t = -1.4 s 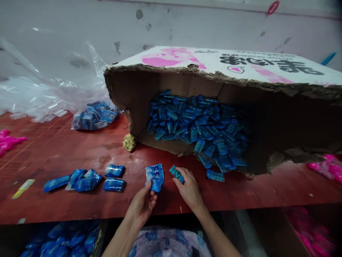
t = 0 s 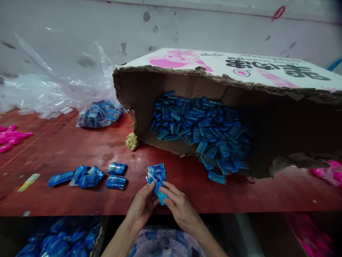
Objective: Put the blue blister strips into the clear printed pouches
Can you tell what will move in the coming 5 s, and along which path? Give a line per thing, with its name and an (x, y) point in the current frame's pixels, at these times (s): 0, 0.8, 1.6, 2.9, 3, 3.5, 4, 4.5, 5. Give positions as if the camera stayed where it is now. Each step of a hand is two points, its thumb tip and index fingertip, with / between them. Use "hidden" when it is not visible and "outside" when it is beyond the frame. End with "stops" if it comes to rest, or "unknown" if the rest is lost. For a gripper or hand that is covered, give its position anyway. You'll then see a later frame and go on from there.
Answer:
blue printed pouch: (156, 187) (160, 192) (108, 177) (103, 178) stops
stack of blue printed pouches: (157, 172) (157, 172) (157, 172) (157, 172) (157, 172) (156, 172) (160, 171) (169, 173) (161, 166)
left hand: (156, 184)/(157, 183) (161, 193)/(168, 189) (101, 182)/(116, 176) (156, 184)/(153, 183) (157, 183)/(154, 182) (159, 181)/(159, 185) (157, 181)/(153, 179) (154, 192)/(156, 185) (157, 183)/(155, 189)
right hand: (164, 200)/(158, 187) (163, 209)/(166, 177) (163, 180)/(161, 176) (167, 178)/(164, 178) (167, 179)/(164, 179) (165, 171)/(163, 176) (170, 167)/(166, 171) (176, 171)/(178, 179) (167, 167)/(165, 174)

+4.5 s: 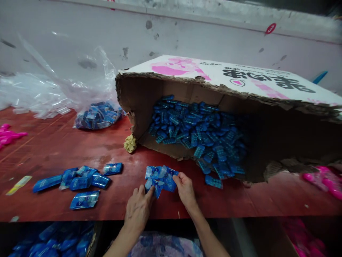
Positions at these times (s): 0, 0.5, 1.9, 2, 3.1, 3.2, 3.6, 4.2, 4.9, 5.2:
stack of blue printed pouches: (167, 176) (159, 169) (154, 172) stops
blue blister strip: (214, 182) (214, 182) (214, 182) (214, 182) (175, 182) (175, 183) (171, 187) (177, 178) stops
left hand: (151, 196)/(154, 188) (155, 186)/(153, 192) (163, 183)/(159, 187) (161, 184)/(156, 191) (152, 190)/(153, 192) (152, 189)/(153, 193) (154, 190)/(155, 194) (158, 190)/(157, 192) (157, 189)/(155, 191) (159, 191)/(159, 192)
right hand: (174, 175)/(176, 183) (165, 170)/(163, 177) (166, 179)/(164, 186) (178, 179)/(177, 178) (181, 185)/(182, 172) (182, 186)/(183, 172) (179, 192)/(178, 177) (169, 184)/(168, 178) (161, 189)/(163, 190) (161, 186)/(164, 191)

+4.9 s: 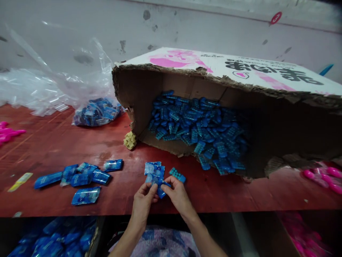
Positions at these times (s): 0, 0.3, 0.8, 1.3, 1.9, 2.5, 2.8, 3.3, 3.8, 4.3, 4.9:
blue printed pouch: (157, 186) (157, 187) (158, 187) (154, 183) (154, 187) (153, 186) (153, 186) (152, 189) (155, 195) (154, 192) (154, 191)
blue blister strip: (177, 175) (177, 175) (177, 175) (174, 175) (170, 190) (166, 189) (166, 188) (159, 194) hidden hidden hidden
left hand: (157, 185)/(156, 187) (159, 188)/(159, 188) (159, 185)/(159, 191) (153, 186)/(154, 190) (150, 184)/(153, 187) (147, 183)/(150, 184) (148, 183)/(150, 184) (153, 185)/(153, 184) (156, 195)/(162, 188) (157, 192)/(161, 194) (154, 191)/(159, 188)
right hand: (161, 185)/(164, 186) (162, 183)/(164, 187) (165, 180)/(166, 186) (176, 179)/(173, 170) (171, 194)/(164, 186) (169, 196)/(162, 186) (169, 195)/(163, 185) (159, 202)/(153, 190) (157, 221)/(160, 176) (159, 207)/(163, 176) (160, 205)/(161, 176)

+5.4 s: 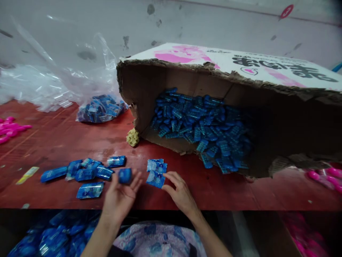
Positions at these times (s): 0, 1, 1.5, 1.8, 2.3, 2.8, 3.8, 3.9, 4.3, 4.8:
blue blister strip: hidden hidden hidden (207, 160) (200, 161) (173, 186) (172, 188) stops
left hand: (118, 174)/(129, 170) (153, 182)/(148, 181) (159, 182)/(160, 182) (162, 179)/(162, 184) (160, 181)/(159, 187) (157, 179)/(158, 186) (150, 179)/(152, 181) stops
right hand: (163, 187)/(160, 175) (163, 178)/(161, 180) (162, 179)/(159, 182) (164, 177)/(161, 184) (201, 166)/(201, 161) (177, 193)/(170, 182) (176, 195)/(169, 184) stops

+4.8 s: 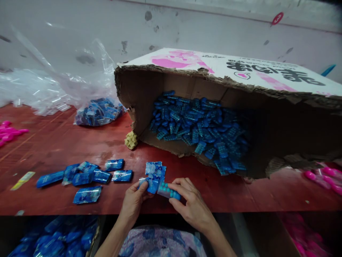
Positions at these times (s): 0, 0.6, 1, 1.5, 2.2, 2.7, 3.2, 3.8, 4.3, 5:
blue printed pouch: (150, 186) (150, 186) (150, 189) (151, 188) (157, 191) (157, 194) (155, 190) (113, 164) (108, 162) (108, 162)
blue blister strip: (169, 191) (167, 193) (167, 195) (164, 196) hidden hidden hidden hidden hidden hidden
blue printed pouch: hidden hidden hidden hidden hidden hidden hidden (154, 183) (155, 182) (155, 175)
left hand: (148, 182)/(149, 184) (148, 182)/(150, 188) (147, 186)/(149, 190) (148, 183)/(149, 184) (155, 185)/(160, 183) (157, 200)/(166, 191) (157, 195)/(161, 190) (110, 183)/(120, 179) (147, 182)/(146, 183) (153, 179)/(148, 177)
right hand: (174, 198)/(166, 187) (172, 200)/(164, 189) (172, 200)/(164, 191) (165, 204)/(160, 191) (162, 206)/(164, 181) (162, 223)/(161, 178) (157, 207)/(158, 180) (161, 181)/(159, 181) (160, 180)/(160, 181) (162, 174)/(160, 176)

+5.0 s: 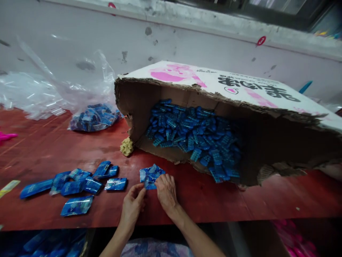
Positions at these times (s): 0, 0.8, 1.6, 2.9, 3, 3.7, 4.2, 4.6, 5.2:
blue printed pouch: (151, 183) (150, 189) (148, 197) (153, 185) (152, 184) (151, 189) (146, 195) (151, 196) (144, 195)
blue blister strip: hidden hidden hidden (188, 173) (188, 173) (184, 177) (176, 177) (176, 177) (169, 181)
left hand: (149, 187)/(144, 185) (153, 188)/(151, 192) (154, 194)/(153, 198) (158, 186)/(153, 185) (157, 186)/(153, 185) (155, 188)/(152, 191) (150, 192)/(148, 195) (152, 196)/(151, 200) (143, 195)/(144, 197)
right hand: (158, 181)/(156, 184) (160, 175)/(156, 181) (162, 179)/(158, 180) (207, 169)/(204, 163) (199, 165)/(194, 161) (184, 178)/(185, 173) (157, 191)/(161, 178) (160, 191)/(158, 184) (169, 185)/(167, 176)

